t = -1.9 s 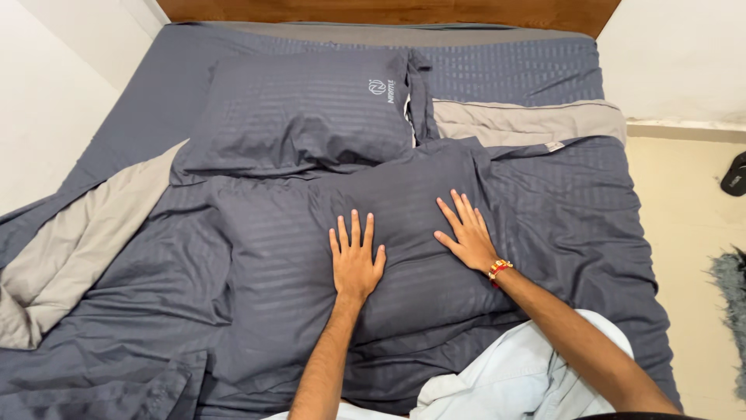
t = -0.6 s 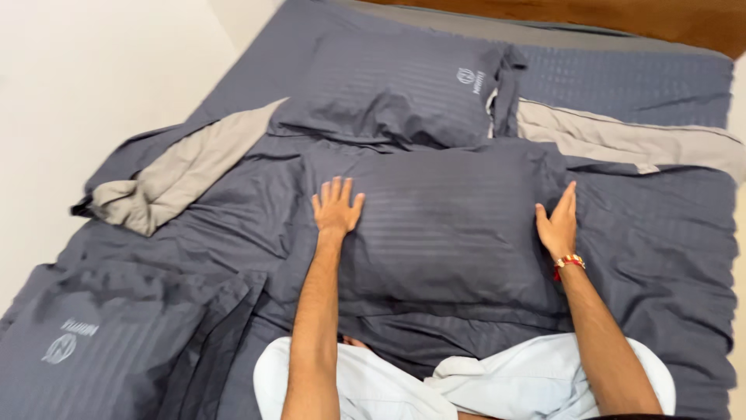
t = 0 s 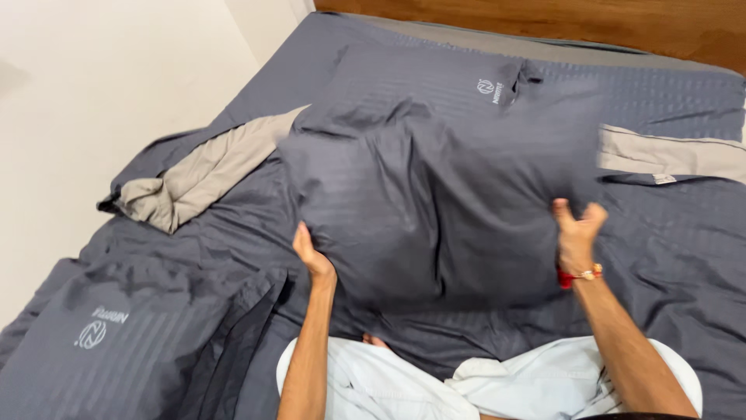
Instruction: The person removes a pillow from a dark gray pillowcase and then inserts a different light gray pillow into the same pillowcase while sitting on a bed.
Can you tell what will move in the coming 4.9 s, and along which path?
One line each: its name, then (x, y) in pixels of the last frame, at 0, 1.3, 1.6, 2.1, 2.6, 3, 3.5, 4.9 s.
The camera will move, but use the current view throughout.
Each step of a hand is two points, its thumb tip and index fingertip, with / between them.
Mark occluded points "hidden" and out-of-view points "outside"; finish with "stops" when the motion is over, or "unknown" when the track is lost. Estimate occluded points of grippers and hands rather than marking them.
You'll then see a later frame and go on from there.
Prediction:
pillow in dark gray striped case: (441, 210) (445, 224) (434, 218) (440, 243) (444, 241) (444, 241) (444, 241) (393, 251)
left hand: (299, 226)/(312, 212) (340, 247)/(338, 248) (349, 244)/(348, 256) (348, 228)/(335, 221) (410, 225)/(396, 197) (405, 239)/(396, 212) (393, 250)/(386, 221) (222, 288)/(230, 300)
right hand: (565, 203)/(581, 200) (456, 238)/(448, 207) (544, 201)/(559, 198) (525, 219)/(534, 196) (454, 232)/(458, 199) (476, 239)/(479, 207) (524, 238)/(538, 213) (501, 246)/(503, 235)

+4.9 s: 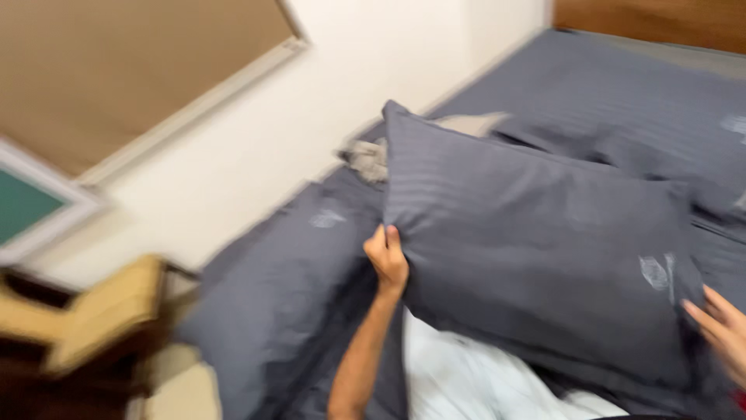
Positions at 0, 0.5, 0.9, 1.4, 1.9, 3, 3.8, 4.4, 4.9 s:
pillow in dark gray striped case: (536, 251) (379, 276) (389, 285) (457, 186) (454, 201) (465, 156) (493, 174) stops
dark gray striped pillowcase: (653, 123) (653, 123) (653, 123) (653, 123) (653, 123) (619, 115) (598, 189) (609, 180) (611, 175)
light pinkish-gray pillow: hidden hidden hidden hidden hidden hidden (562, 283) (576, 286) (577, 267)
left hand: (393, 224)/(391, 238) (258, 279)/(267, 284) (299, 288)/(282, 301) (410, 145)/(365, 132) (397, 246)/(381, 246) (459, 225)/(472, 209) (513, 255)/(508, 257) (533, 273)/(540, 246) (534, 218)/(523, 216)
right hand: (671, 299)/(679, 291) (579, 305)/(575, 291) (591, 314)/(588, 301) (617, 330)/(611, 317) (620, 337)/(618, 323) (712, 166)/(714, 182) (650, 330)/(649, 309) (640, 331)/(631, 318) (640, 330)/(634, 316)

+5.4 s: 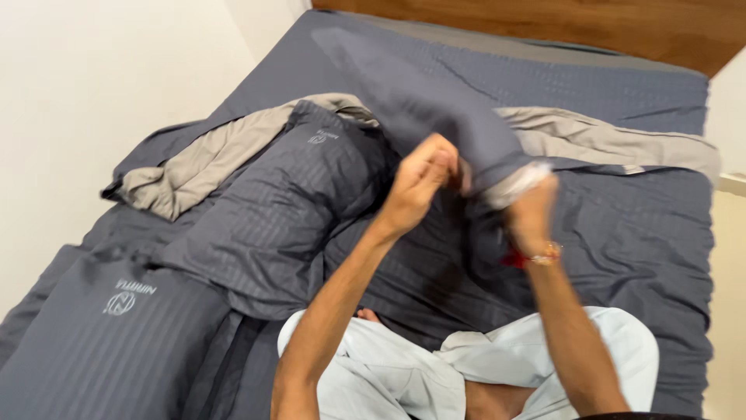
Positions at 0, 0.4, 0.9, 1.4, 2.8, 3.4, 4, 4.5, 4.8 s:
dark gray striped pillowcase: (431, 111) (477, 237) (468, 236) (424, 241) (503, 233) (423, 271) (408, 264) (442, 234) (431, 228)
light pinkish-gray pillow: (513, 184) hidden hidden hidden (501, 207) (505, 220) (516, 200) hidden hidden
left hand: (447, 161)/(461, 160) (358, 209)/(347, 201) (307, 173)/(309, 178) (232, 219)/(232, 214) (501, 183)/(484, 164) (436, 166)/(425, 166) (302, 221)/(295, 237) (328, 159)/(311, 143) (433, 342)/(414, 315)
right hand: (515, 178)/(535, 159) (615, 166)/(633, 142) (537, 265)/(540, 248) (515, 246)/(517, 231) (497, 221)/(503, 227) (513, 227)/(513, 230) (507, 223)/(489, 224) (513, 260)/(489, 255) (489, 285)/(465, 281)

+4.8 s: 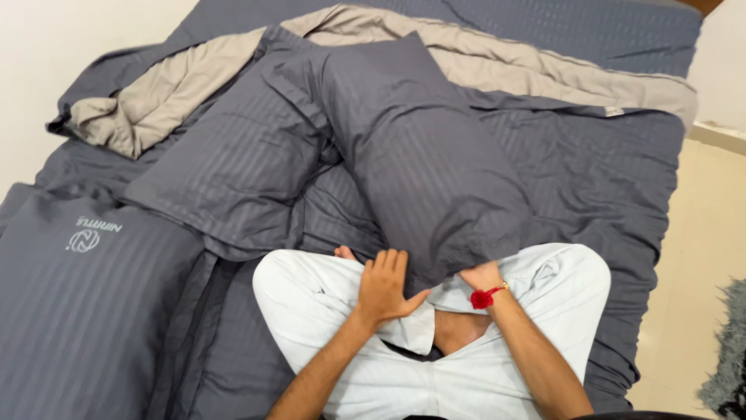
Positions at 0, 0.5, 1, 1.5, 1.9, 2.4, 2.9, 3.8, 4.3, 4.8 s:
dark gray striped pillowcase: (420, 163) (424, 140) (427, 147) (433, 142) (435, 142) (443, 138) (429, 158) (427, 147) (419, 171) (400, 158)
light pinkish-gray pillow: hidden hidden hidden hidden (479, 240) (445, 223) (418, 271) (435, 285) (505, 273) (538, 216)
left hand: (420, 284)/(402, 258) (377, 216)/(373, 218) (394, 216)/(394, 224) (415, 255)/(400, 242) (365, 233)/(368, 232) (373, 171)/(373, 174) (361, 181)/(356, 165) (507, 188)/(512, 187) (437, 119)/(424, 108) (310, 115)/(299, 129)
right hand: (478, 231)/(454, 228) (449, 238)/(434, 230) (442, 237)/(432, 232) (446, 245)/(441, 237) (441, 241)/(440, 234) (453, 216)/(444, 206) (464, 294)/(458, 289) (496, 266)/(490, 267) (570, 287)/(565, 281) (583, 187)/(597, 171)

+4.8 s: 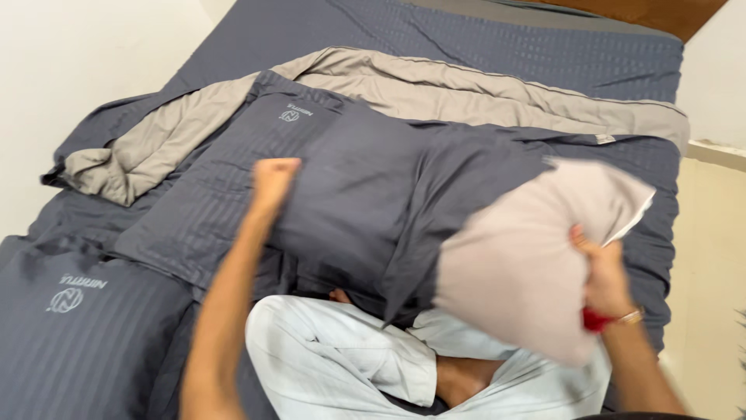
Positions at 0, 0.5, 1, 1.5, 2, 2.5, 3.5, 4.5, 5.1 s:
dark gray striped pillowcase: (385, 204) (349, 224) (363, 195) (383, 207) (340, 222) (353, 251) (174, 263) (374, 231) (404, 224)
light pinkish-gray pillow: (530, 257) (490, 215) (501, 187) (506, 172) (500, 179) (478, 214) (486, 169) (473, 162) (481, 67)
left hand: (293, 164)/(283, 179) (242, 234)/(238, 234) (273, 143)/(267, 140) (282, 237)/(288, 238) (174, 234)/(177, 241) (270, 225)/(251, 196) (56, 290)/(56, 287) (394, 281)/(394, 235) (416, 271)/(419, 245)
right hand: (571, 228)/(585, 209) (523, 186)/(542, 169) (528, 152)/(527, 146) (548, 181)/(538, 180) (561, 179)/(566, 181) (482, 204)/(503, 166) (537, 170)/(554, 183) (480, 248)/(478, 191) (536, 66)/(542, 66)

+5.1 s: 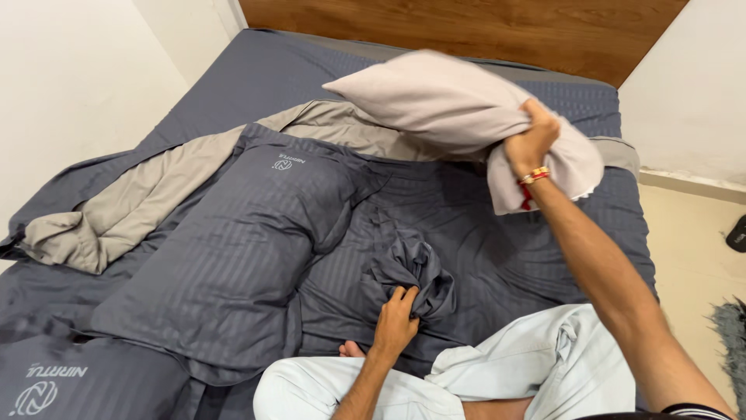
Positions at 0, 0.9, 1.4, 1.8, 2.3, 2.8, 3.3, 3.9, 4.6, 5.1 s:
pillow in dark gray striped case: (233, 251) (233, 251) (233, 251) (233, 251) (255, 213) (291, 181) (396, 265) (383, 275) (354, 205) (395, 219)
dark gray striped pillowcase: (402, 268) (598, 123) (543, 194) (558, 221) stops
light pinkish-gray pillow: (466, 117) (481, 138) stops
left hand: (415, 316)/(417, 288) (394, 300)/(396, 293) (386, 294)/(378, 281) (299, 274)/(284, 237) (225, 188)/(221, 186) (189, 25)/(168, 29) (411, 143)/(373, 108) (310, 256)/(274, 245) (402, 306)/(394, 315) (386, 303)/(385, 299)
right hand: (516, 115)/(520, 115) (574, 168)/(592, 142) (521, 228)/(540, 196) (499, 254)/(498, 245) (480, 258)/(476, 250) (476, 262)/(474, 253) (503, 237)/(473, 241) (483, 253)/(473, 261) (433, 96)/(422, 77) (440, 346)/(431, 333)

